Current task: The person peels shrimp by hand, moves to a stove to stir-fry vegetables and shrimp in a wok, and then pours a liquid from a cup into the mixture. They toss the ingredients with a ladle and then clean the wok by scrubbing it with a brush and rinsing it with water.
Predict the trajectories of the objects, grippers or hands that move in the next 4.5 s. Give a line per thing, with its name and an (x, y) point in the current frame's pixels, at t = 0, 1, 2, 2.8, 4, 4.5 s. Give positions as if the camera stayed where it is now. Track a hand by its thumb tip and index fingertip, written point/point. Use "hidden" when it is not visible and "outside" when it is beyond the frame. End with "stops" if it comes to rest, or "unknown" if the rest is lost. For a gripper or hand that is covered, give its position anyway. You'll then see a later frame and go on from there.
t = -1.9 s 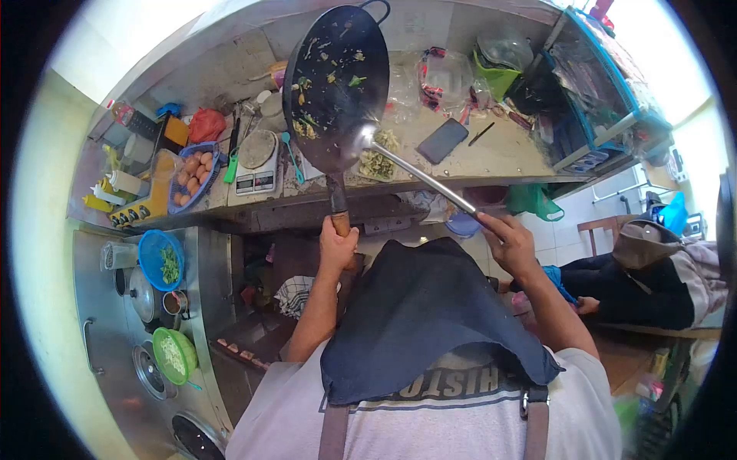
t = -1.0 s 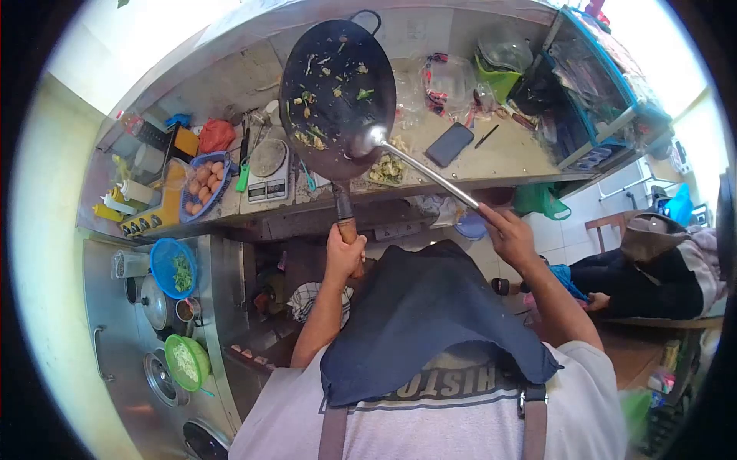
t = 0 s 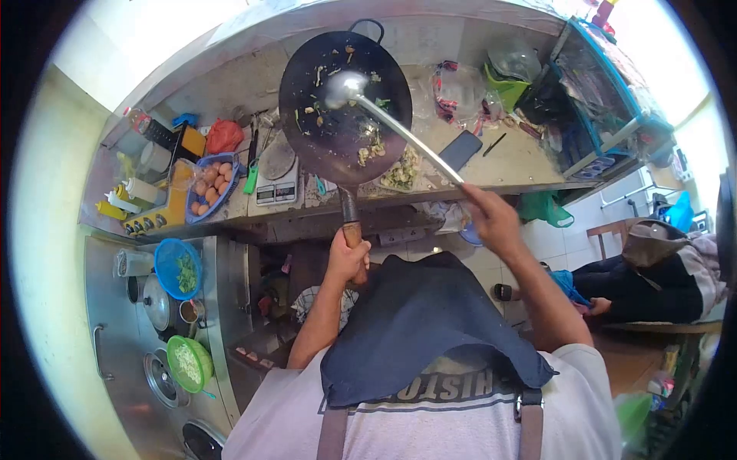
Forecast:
long steel ladle with wooden grip: (405, 135) (410, 131) (404, 129) (420, 132) (442, 187) (422, 154)
left hand: (368, 244)/(359, 233) (363, 247)/(353, 237) (354, 248)/(345, 237) stops
right hand: (472, 210)/(466, 186) (457, 196)/(453, 172) (452, 205)/(449, 181) (463, 214)/(462, 191) (490, 257)/(485, 237) (476, 233)/(471, 211)

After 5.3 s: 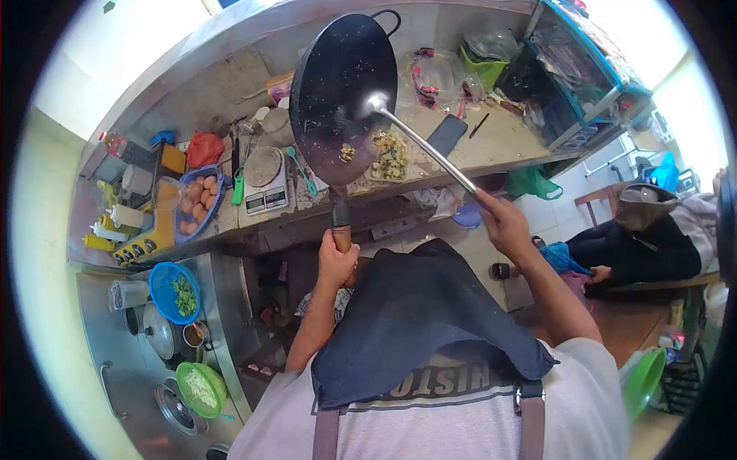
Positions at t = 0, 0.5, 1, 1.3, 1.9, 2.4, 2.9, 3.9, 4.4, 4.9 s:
long steel ladle with wooden grip: (425, 147) (418, 155) (423, 173) (420, 168) (447, 165) (391, 142) (437, 158) (418, 159) (440, 163) (448, 152)
left hand: (355, 245)/(345, 239) (354, 244)/(343, 238) (356, 241)/(345, 235) (358, 240)/(347, 234) (355, 234)/(344, 228) (358, 237)/(349, 227) (355, 236)/(345, 227) (354, 231)/(344, 223) (351, 232)/(341, 224) (347, 233)/(338, 223)
right hand: (485, 213)/(478, 193) (484, 221)/(476, 200) (494, 229)/(484, 211) (495, 226)/(485, 207) (507, 221)/(498, 200) (472, 212)/(463, 191) (497, 213)/(489, 192) (495, 218)/(487, 199) (503, 210)/(493, 191) (508, 206)/(499, 187)

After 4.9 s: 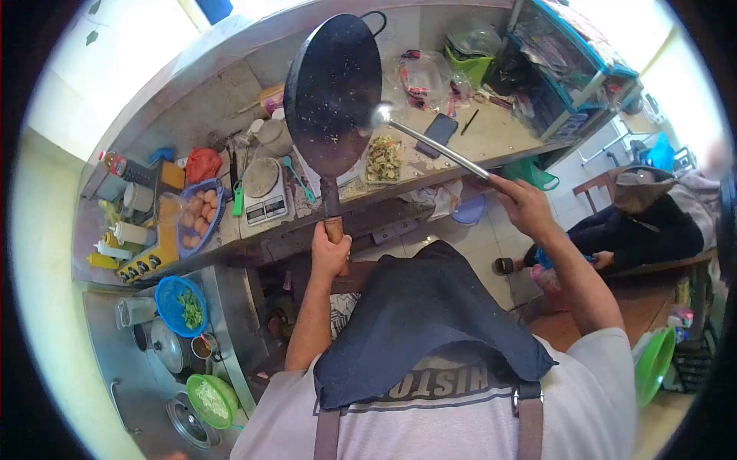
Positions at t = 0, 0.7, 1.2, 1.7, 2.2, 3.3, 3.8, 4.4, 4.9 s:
black wok with wooden handle: (334, 99) (328, 104) (323, 102) (312, 109) (176, 300) outside stops
long steel ladle with wooden grip: (438, 148) (441, 159) (415, 114) (417, 133) (290, 236) outside outside outside outside
left hand: (346, 235)/(336, 227) (351, 238)/(341, 230) (370, 235)/(358, 225) (386, 235)/(371, 229) (326, 415)/(313, 402) outside outside outside outside
right hand: (501, 197)/(490, 178) (499, 211)/(490, 191) (474, 169)/(465, 149) (501, 169)/(486, 153) (468, 304)/(436, 255) outside outside outside outside

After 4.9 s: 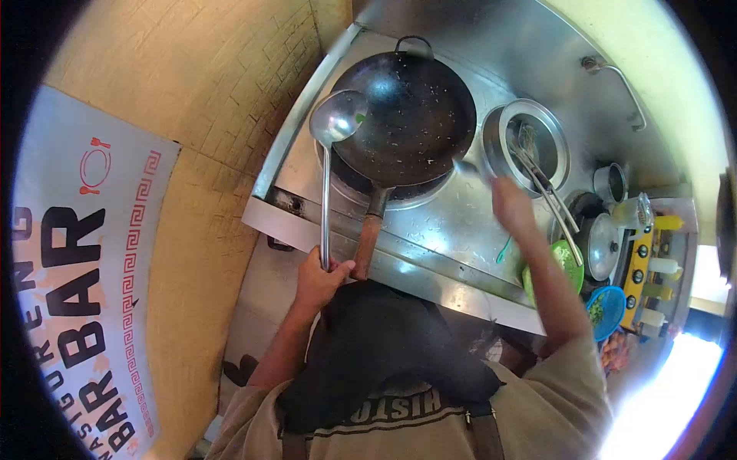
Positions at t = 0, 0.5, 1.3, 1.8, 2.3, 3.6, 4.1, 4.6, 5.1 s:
long steel ladle with wooden grip: (326, 190) (342, 201) (284, 198) (277, 200) (287, 180) (533, 216) (553, 196) (567, 196) (586, 199)
small metal spoon: (474, 172) (428, 159) (401, 121) (411, 165) (491, 325) (453, 290) stops
left hand: (350, 266)/(334, 259) (362, 267)/(344, 258) (306, 246)/(280, 231) (301, 248)/(273, 232) (304, 234)/(285, 216) (475, 298)/(478, 270) (386, 302)/(388, 317) (392, 307)/(394, 322) (389, 294)/(393, 310)
right hand: (494, 190)/(488, 181) (446, 157)/(443, 155) (424, 125)/(415, 120) (432, 157)/(423, 156) (559, 287)/(543, 294) (522, 277)/(526, 262) (572, 221)/(569, 217) (590, 219)/(581, 212) (618, 225)/(610, 219)

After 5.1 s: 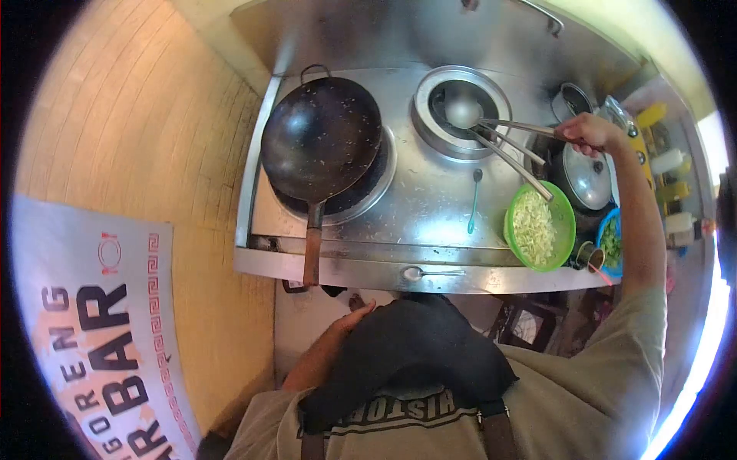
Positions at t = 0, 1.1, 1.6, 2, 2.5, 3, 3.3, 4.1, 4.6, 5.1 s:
long steel ladle with wooden grip: (518, 127) (383, 148) (475, 144) (492, 141) (456, 140) (342, 183) (317, 192) (254, 162) (208, 199) (197, 194)
wok scrubbing brush: hidden (467, 106) (467, 106) (467, 106) (467, 106) (467, 106) (472, 109) (374, 115) (340, 125) (307, 167)
left hand: (366, 296)/(381, 311) (312, 260)/(315, 267) (301, 343)/(305, 340) (291, 362)/(296, 360) (394, 224)/(412, 227) (360, 210)/(364, 209) (297, 239)/(310, 231) (234, 157)/(246, 170) (218, 226)/(213, 226) (201, 212)/(201, 213)
right hand: (567, 134)/(558, 134) (450, 218)/(440, 190) (506, 172)/(503, 167) (529, 155)/(522, 153) (514, 180)/(501, 166) (480, 132)/(481, 131) (476, 123)/(479, 124) (392, 115)/(381, 101) (353, 129)/(349, 121) (320, 175)/(327, 176)

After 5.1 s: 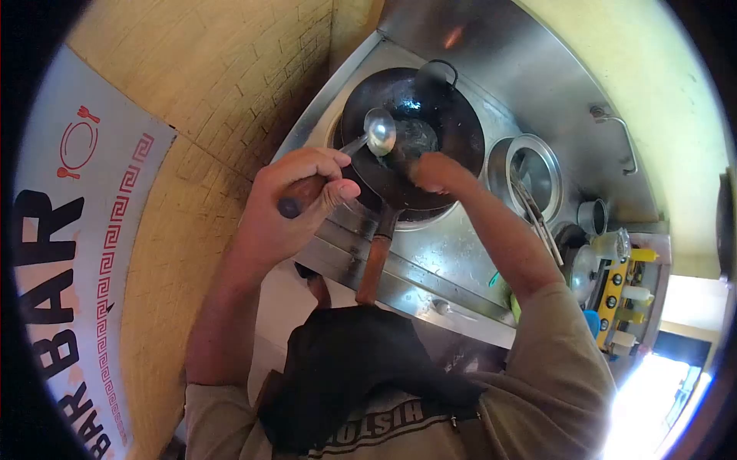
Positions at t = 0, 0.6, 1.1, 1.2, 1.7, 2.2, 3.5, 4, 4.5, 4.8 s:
long steel ladle with wooden grip: (350, 152) (352, 115) (333, 104) (331, 100) (318, 100) (310, 124) (331, 95) (345, 110) (373, 84) (386, 88)
wok scrubbing brush: (408, 164) (445, 175) (442, 103) (403, 122) (401, 156) (441, 147) (383, 141) (367, 165) (404, 159) (361, 124)
left hand: (349, 188)/(337, 185) (340, 157)/(323, 150) (306, 161)/(289, 155) (305, 160)/(286, 155) (284, 160)/(269, 158) (294, 175)/(278, 168) (274, 145)/(266, 139) (278, 152)/(270, 142) (286, 121)/(285, 108) (308, 97)/(315, 84)
right hand: (426, 185)/(428, 188) (447, 184)/(447, 181) (441, 134)/(442, 118) (423, 144)/(424, 128) (413, 162)/(411, 148) (457, 163)/(455, 158) (405, 162)/(395, 144) (390, 188)/(389, 185) (411, 171)/(412, 165) (375, 151)/(374, 149)

